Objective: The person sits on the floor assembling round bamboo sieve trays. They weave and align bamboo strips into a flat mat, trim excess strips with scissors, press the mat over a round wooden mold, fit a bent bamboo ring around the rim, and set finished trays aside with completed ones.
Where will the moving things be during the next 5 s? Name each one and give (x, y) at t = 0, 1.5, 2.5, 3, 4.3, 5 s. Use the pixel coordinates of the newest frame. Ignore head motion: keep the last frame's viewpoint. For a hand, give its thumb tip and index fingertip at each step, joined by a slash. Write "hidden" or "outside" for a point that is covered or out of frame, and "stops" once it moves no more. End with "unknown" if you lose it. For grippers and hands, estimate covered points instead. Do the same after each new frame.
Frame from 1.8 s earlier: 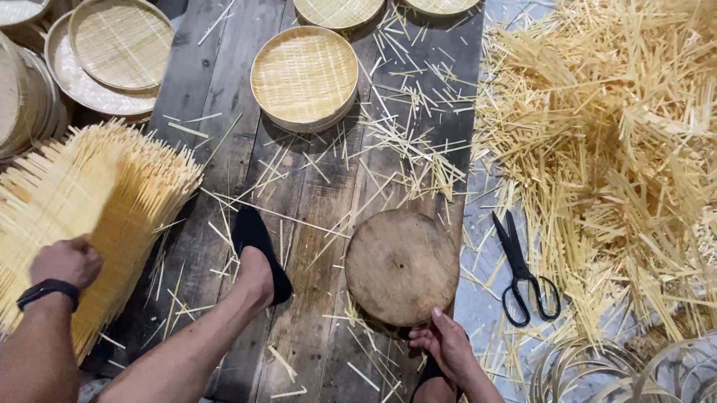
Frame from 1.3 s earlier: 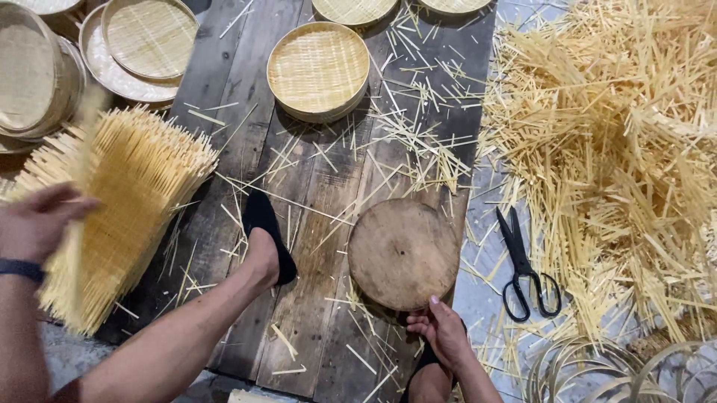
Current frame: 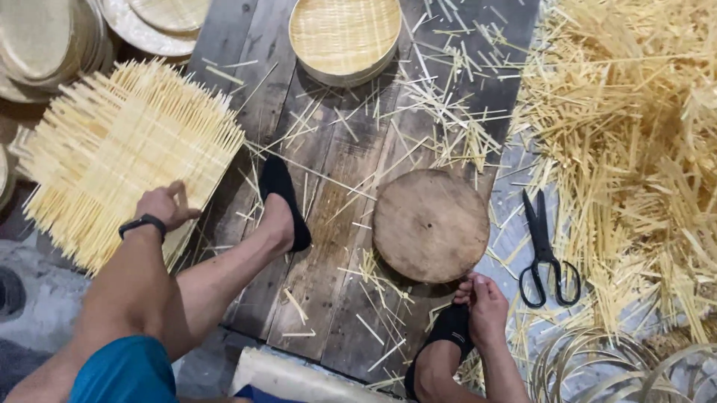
woven bamboo mat: (134, 166) (432, 232) (438, 225) (449, 222) stops
thin bamboo ring: hidden outside outside (690, 271) (502, 256) (482, 289)
left hand: (199, 213)/(180, 200) (408, 251)/(391, 219) (430, 293)/(456, 259) (500, 155)/(507, 161) (387, 156)/(406, 178) (421, 177)/(422, 204)
right hand: (480, 278)/(469, 276) (472, 273)/(499, 259) (667, 393)/(685, 398) (650, 360)/(647, 339) (666, 203)/(596, 193) (603, 229)/(564, 261)

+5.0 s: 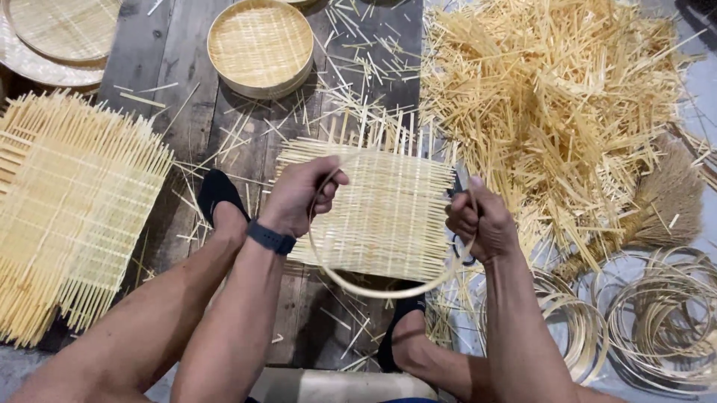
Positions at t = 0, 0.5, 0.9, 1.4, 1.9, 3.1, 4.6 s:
woven bamboo mat: (375, 208) (375, 208) (375, 208) (375, 208) (375, 208) (375, 208) (364, 195)
thin bamboo ring: (392, 222) (371, 190) (366, 203) (370, 201) (365, 210) (386, 208) (396, 193)
left hand: (333, 157)/(338, 180) (300, 155)/(297, 166) (310, 201)/(305, 202) (311, 196)/(304, 195) (314, 206)/(309, 206) (327, 195)/(328, 180) (401, 210)/(431, 199)
right hand: (480, 177)/(459, 208) (434, 193)/(435, 189) (414, 208)/(416, 197) (411, 208)/(417, 205) (413, 214)/(420, 209) (424, 221)/(433, 217) (419, 225)/(426, 239)

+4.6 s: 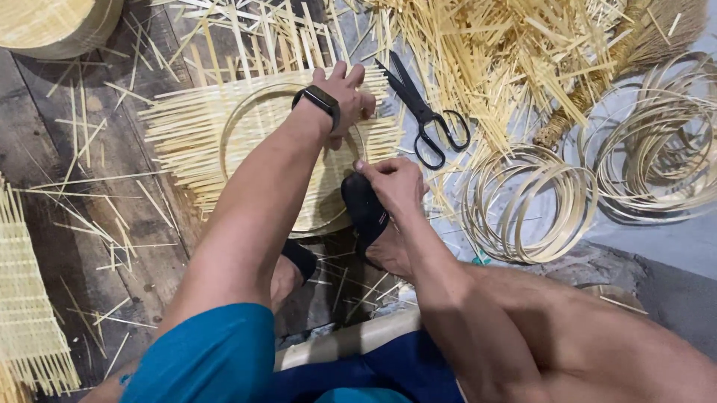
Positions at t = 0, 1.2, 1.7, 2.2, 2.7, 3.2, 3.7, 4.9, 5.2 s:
woven bamboo mat: (274, 146) (284, 158) (284, 158) (284, 158) (296, 167) (285, 162) (291, 163) (295, 184) (295, 181)
thin bamboo ring: (294, 159) (289, 164) (289, 170) (286, 175) (292, 176) (280, 164) (287, 164) (294, 185) (294, 181)
left hand: (330, 148)/(367, 118) (220, 166)/(215, 166) (218, 175)/(209, 169) (218, 166)/(209, 156) (264, 103)/(264, 105) (256, 84)/(255, 100) (269, 91)/(274, 90) (323, 108)/(317, 113) (322, 107)/(311, 113)
right hand: (357, 166)/(373, 175) (355, 150)/(361, 147) (356, 156)/(363, 151) (320, 175)/(338, 143) (283, 244)/(263, 205) (281, 91)/(281, 89) (312, 117)/(335, 113) (331, 121)/(340, 130) (333, 122)/(341, 128)

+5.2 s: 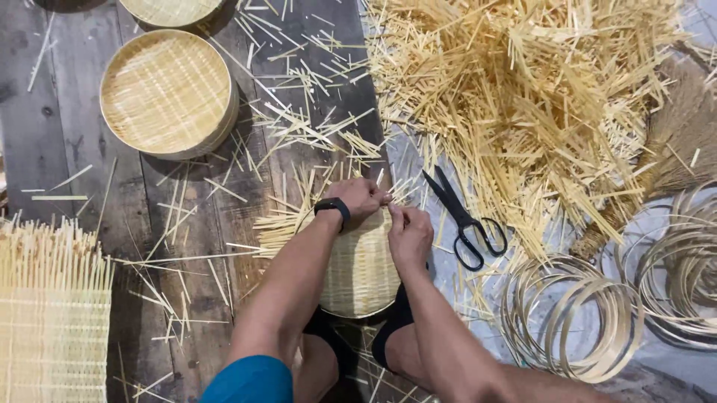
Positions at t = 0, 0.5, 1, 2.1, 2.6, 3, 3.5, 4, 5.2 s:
woven bamboo mat: (356, 255) (360, 260) (338, 250) (335, 244) (337, 246) (337, 262) (348, 250) (350, 246) (343, 258)
round wooden mold: hidden hidden hidden (341, 248) (340, 246) (340, 265) (351, 247) (354, 244) (353, 259)
thin bamboo ring: (358, 256) (362, 262) (339, 252) (341, 248) (339, 246) (339, 265) (351, 248) (354, 245) (350, 259)
black scissors: (465, 221) (465, 221) (465, 221) (444, 226) (450, 248) (455, 252) (415, 238) (411, 216) (405, 217)
left hand: (390, 198)/(378, 200) (392, 201)/(377, 205) (297, 197)/(293, 214) (332, 246)/(298, 233) (361, 263)/(347, 211) (354, 282)/(355, 229) (386, 264)/(334, 223) (382, 264)/(339, 221) (384, 279)/(329, 241)
right hand: (396, 210)/(402, 215) (403, 206)/(402, 220) (386, 199)/(384, 213) (448, 256)/(462, 242) (442, 266)/(452, 275) (445, 262)/(454, 266) (422, 269)/(445, 249) (428, 241)/(449, 232) (418, 232)/(439, 216)

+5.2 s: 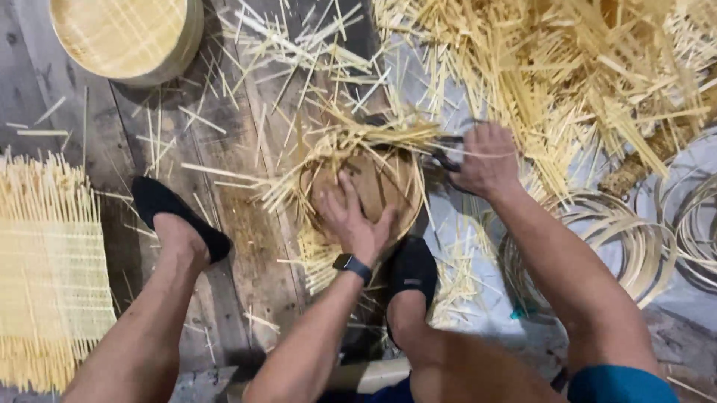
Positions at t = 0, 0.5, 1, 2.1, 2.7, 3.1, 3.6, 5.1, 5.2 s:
round wooden mold: (365, 194) (368, 192) (367, 196) (362, 204) (361, 200) (359, 202) (349, 197) (355, 205) (349, 205)
thin bamboo ring: (363, 194) (368, 192) (367, 196) (362, 204) (361, 200) (359, 202) (349, 197) (355, 205) (349, 205)
black scissors: (428, 146) (434, 146) (453, 182) (433, 159) (423, 160) (433, 160) (410, 144) (407, 148) (422, 149)
left hand: (401, 215)/(339, 175) (388, 212)/(342, 170) (386, 211)/(333, 173) (359, 231)/(359, 168) (364, 228)/(358, 167) (354, 233)/(363, 175) (385, 217)/(363, 177) (372, 241)/(355, 172) (358, 250)/(359, 178)
right hand: (442, 162)/(468, 142) (451, 166)/(471, 147) (467, 192)/(481, 193) (454, 179)/(453, 151) (442, 180)/(458, 155) (450, 178)/(458, 152) (436, 169)/(443, 140) (435, 175)/(455, 139) (446, 165)/(468, 152)

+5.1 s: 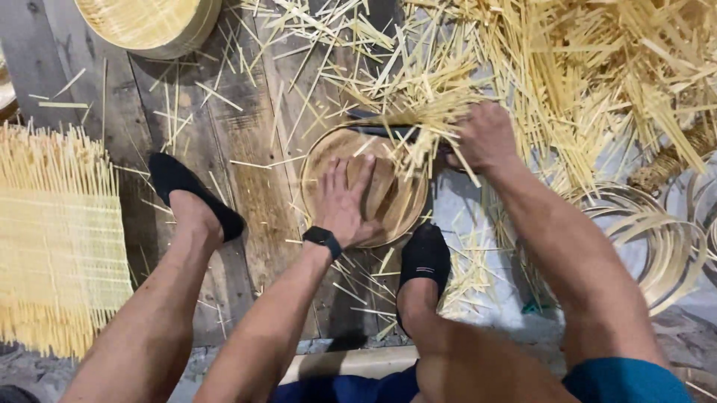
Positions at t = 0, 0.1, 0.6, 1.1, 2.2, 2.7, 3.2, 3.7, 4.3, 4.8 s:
round wooden mold: (365, 186) (359, 186) (351, 185) (355, 190) (369, 195) (370, 195) (364, 198) (362, 203) (365, 183) (351, 167)
thin bamboo ring: (365, 186) (359, 186) (351, 185) (355, 190) (369, 197) (369, 195) (364, 198) (362, 203) (365, 183) (351, 167)
black scissors: (420, 131) (435, 133) (421, 134) (424, 138) (528, 120) stops
left hand: (380, 224)/(367, 152) (366, 232)/(370, 159) (357, 219)/(365, 159) (362, 224)/(381, 174) (365, 147)/(362, 135) (397, 138)/(380, 135) (308, 165)/(308, 174) (306, 184)/(303, 186) (332, 218)/(338, 214) (319, 210)/(310, 195)
right hand: (447, 160)/(469, 123) (459, 150)/(482, 138) (465, 142)/(474, 136) (457, 144)/(469, 136) (517, 155)/(563, 131) (423, 174)/(428, 176) (420, 200)/(427, 197) (419, 198)/(421, 201) (418, 210)/(413, 211) (415, 192)/(443, 167)

